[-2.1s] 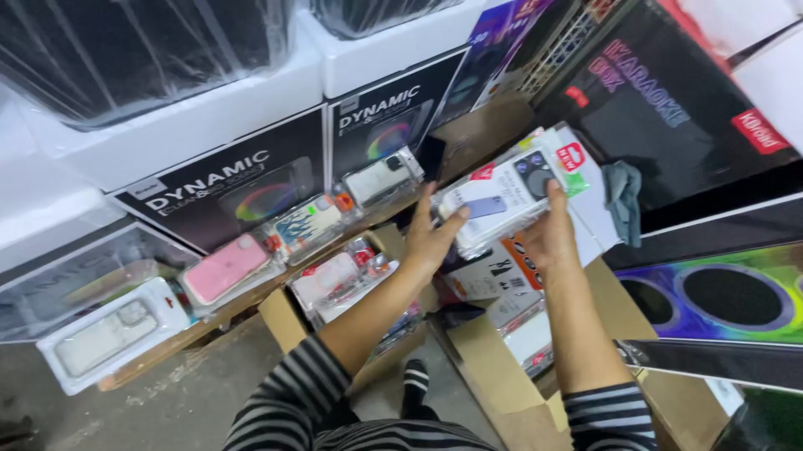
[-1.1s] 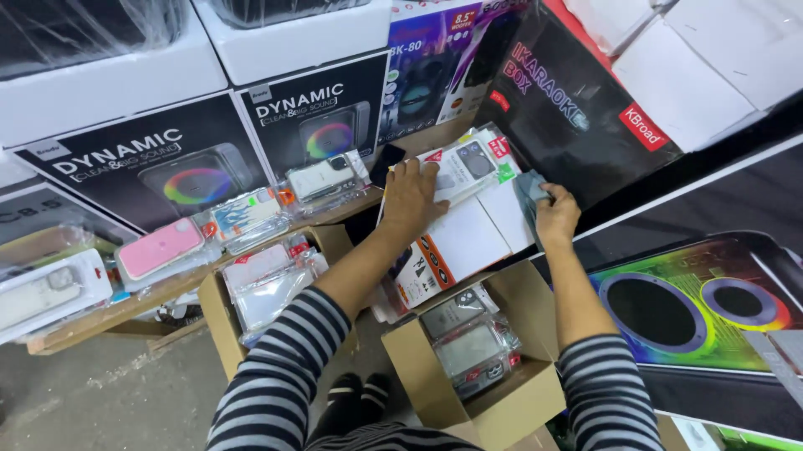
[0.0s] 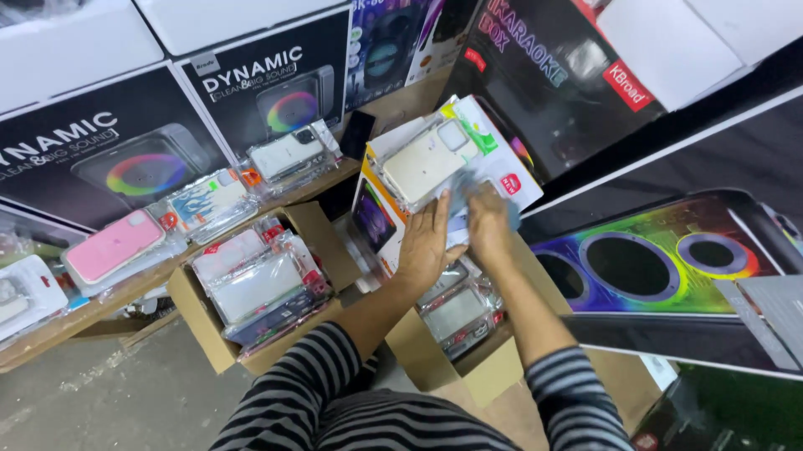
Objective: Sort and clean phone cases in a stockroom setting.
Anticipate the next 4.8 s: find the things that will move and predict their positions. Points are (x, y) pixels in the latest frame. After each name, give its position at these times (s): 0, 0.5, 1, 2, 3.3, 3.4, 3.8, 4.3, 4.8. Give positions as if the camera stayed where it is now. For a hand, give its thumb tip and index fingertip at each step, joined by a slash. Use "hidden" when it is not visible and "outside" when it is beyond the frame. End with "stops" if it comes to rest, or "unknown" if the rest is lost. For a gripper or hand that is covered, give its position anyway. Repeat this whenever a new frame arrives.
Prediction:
grey-blue cleaning cloth: (474, 194) (489, 228) (511, 181) (438, 211) (501, 169) (506, 163) (522, 173) stops
phone case in white pack with red NEW label: (483, 203) (483, 206) (475, 208) (475, 212) (463, 215) (464, 217) (502, 219) (511, 318) (480, 330)
left hand: (461, 247)/(445, 192) (459, 247)/(453, 189) (461, 244)/(456, 217) (437, 204)/(431, 203) (436, 230)/(432, 226) (436, 233)/(434, 228) (450, 254)/(463, 235) (471, 327)/(461, 301) (454, 359)/(458, 339)
right hand: (473, 209)/(462, 204) (466, 234)/(451, 218) (514, 200)/(505, 196) (451, 245)/(435, 221) (511, 189)/(498, 175) (521, 180)/(510, 172) (570, 190)/(542, 193) (544, 317)/(551, 309) (531, 344)/(543, 332)

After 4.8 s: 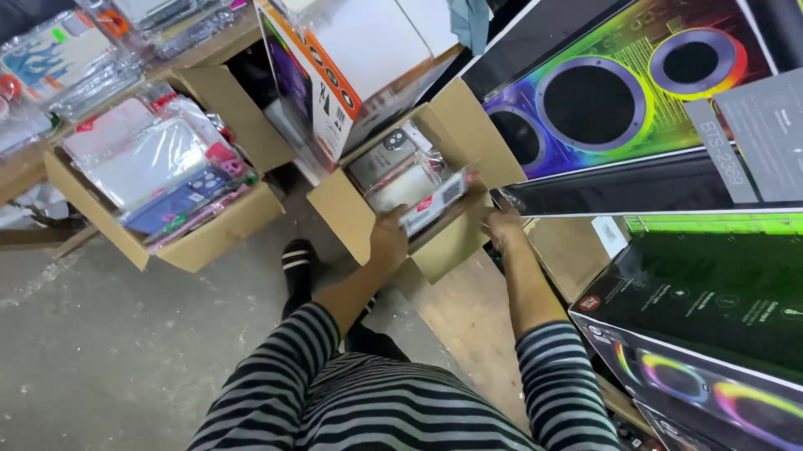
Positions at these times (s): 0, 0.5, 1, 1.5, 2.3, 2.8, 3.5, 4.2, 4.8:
grey-blue cleaning cloth: (470, 19) (470, 19) outside outside (381, 39) (358, 22) (458, 48) (401, 22) outside
phone case in white pack with red NEW label: (437, 203) (419, 216) stops
cream phone case in green-topped pack: outside outside outside outside (407, 13) (407, 15) (395, 36) (385, 40) (386, 47)
left hand: (402, 227)/(406, 206) (400, 167)/(409, 151) (333, 27)/outside outside (379, 78)/outside (381, 88)/outside (384, 75)/(372, 41) (366, 39)/(353, 39) (359, 54)/(348, 44)
right hand: (486, 209)/(501, 198) (480, 159)/(481, 144) (461, 0)/outside outside (363, 47)/(353, 41) (375, 49)/(351, 25) (471, 63)/(457, 39) (418, 41)/(404, 4) outside

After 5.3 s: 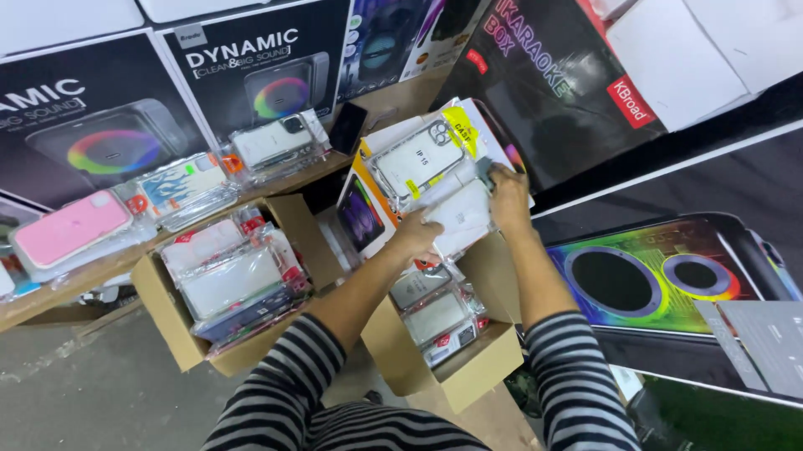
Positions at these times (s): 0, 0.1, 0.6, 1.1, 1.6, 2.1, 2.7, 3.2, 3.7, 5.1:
grey-blue cleaning cloth: (487, 173) (495, 169) (514, 177) (514, 177) (514, 177) (514, 177) (495, 151) (531, 168) (487, 174) (520, 182)
cream phone case in green-topped pack: (457, 218) (460, 216) (491, 210) (490, 313) (438, 319) (433, 313) stops
clear IP15 case in yellow-topped pack: (419, 158) (419, 158) (419, 158) (419, 158) (419, 158) (419, 158) (427, 136) (476, 197) (463, 208) (455, 194)
left hand: (440, 224)/(428, 208) (440, 225)/(426, 210) (453, 266)/(470, 231) (445, 320)/(437, 300) (406, 335)/(402, 311) (437, 236)/(448, 224) (413, 175)/(409, 111) (460, 235)/(462, 177) (456, 242)/(442, 180) (419, 163)/(426, 196)
right hand: (495, 179)/(481, 172) (505, 178)/(496, 166) (545, 188)/(530, 183) (524, 303)/(528, 298) (491, 323)/(505, 321) (524, 245)/(524, 229) (498, 171)/(504, 149) (540, 186)/(546, 168) (495, 203)/(491, 173) (524, 208)/(517, 200)

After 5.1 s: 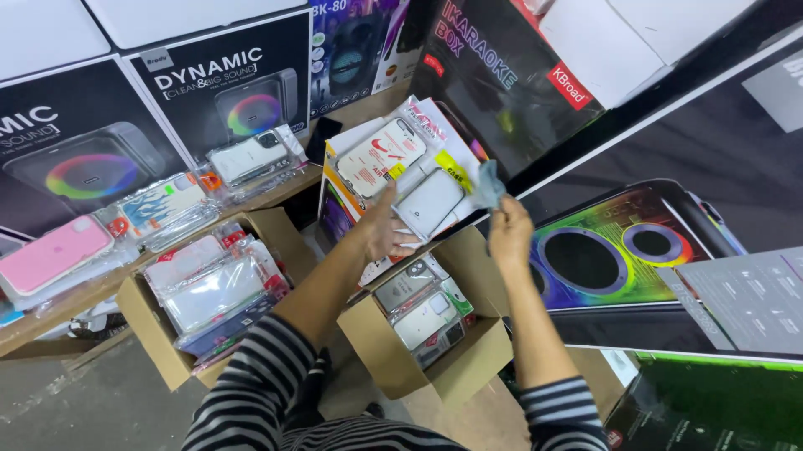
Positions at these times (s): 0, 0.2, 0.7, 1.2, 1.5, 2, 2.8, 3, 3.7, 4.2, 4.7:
grey-blue cleaning cloth: (488, 185) (399, 193) (445, 164) (480, 189) (467, 175) (467, 175) (467, 175) (467, 175) (463, 175) (441, 211) (452, 195)
clear IP15 case in yellow-topped pack: (430, 203) (435, 196) (425, 209) (426, 219) (448, 214) (470, 295) (414, 282) stops
packaged white phone case with red Nike logo: (383, 157) (383, 157) (383, 157) (383, 157) (383, 157) (383, 157) (383, 157) (383, 157) (397, 152) (440, 200) (431, 210)
left hand: (392, 177)/(404, 208) (404, 217)/(392, 209) (405, 216)/(393, 217) (405, 236)/(396, 230) (413, 272)/(424, 246) (426, 312)/(408, 292) (382, 303)/(386, 288) (394, 256)/(405, 249) (390, 193)/(374, 135) (437, 242)/(424, 181) (434, 244)/(417, 184)
right hand: (496, 210)/(489, 203) (416, 231)/(404, 213) (456, 177)/(444, 170) (492, 200)/(485, 194) (519, 176)/(500, 180) (500, 287)/(504, 281) (479, 296)/(479, 286) (494, 248)/(496, 234) (484, 184)/(474, 172) (464, 215)/(448, 214) (445, 210)/(434, 192)

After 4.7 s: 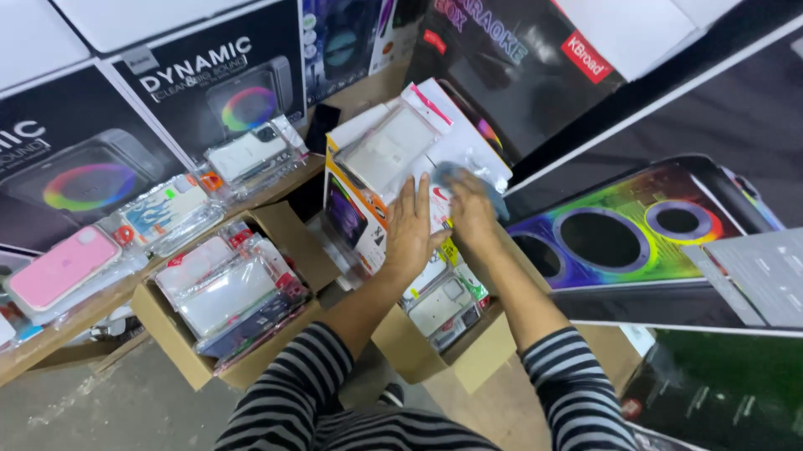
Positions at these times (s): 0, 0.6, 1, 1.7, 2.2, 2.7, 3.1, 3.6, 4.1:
grey-blue cleaning cloth: (462, 183) (480, 175) (513, 206) (409, 201) (467, 153) (491, 158) stops
packaged white phone case with red Nike logo: (442, 200) (453, 199) (450, 195) (438, 188) (438, 203) (463, 203) (477, 281) (428, 274) (423, 276)
left hand: (446, 234)/(425, 175) (450, 233)/(443, 207) (426, 234)/(435, 205) (400, 205)/(405, 183) (411, 211)/(416, 191) (435, 238)/(452, 216) (474, 317)/(487, 305) (417, 315)/(420, 283) (421, 309)/(422, 285)
right hand: (456, 199)/(443, 180) (490, 194)/(479, 177) (521, 221)/(509, 210) (424, 230)/(407, 200) (476, 168)/(463, 158) (520, 191)/(499, 181) (495, 282)/(497, 285) (439, 286)/(444, 284) (449, 285)/(462, 279)

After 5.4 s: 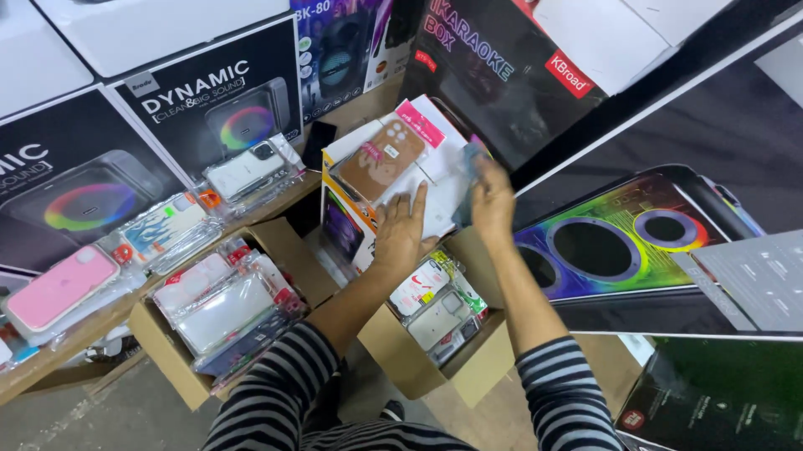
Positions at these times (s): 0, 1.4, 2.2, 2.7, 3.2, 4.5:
grey-blue cleaning cloth: (470, 169) (491, 221) (442, 192) (442, 168) (470, 189) (460, 146)
translucent phone case in pink-topped pack: (437, 204) (447, 217) (418, 212) (419, 218) (420, 215) (465, 322)
left hand: (433, 236)/(421, 180) (434, 251)/(429, 221) (400, 219)/(389, 203) (396, 225)/(386, 211) (394, 226)/(383, 213) (432, 341)/(428, 325)
right hand: (475, 183)/(473, 161) (499, 242)/(491, 233) (455, 216)/(445, 208) (458, 186)/(442, 183) (487, 193)/(479, 189) (492, 311)/(491, 307)

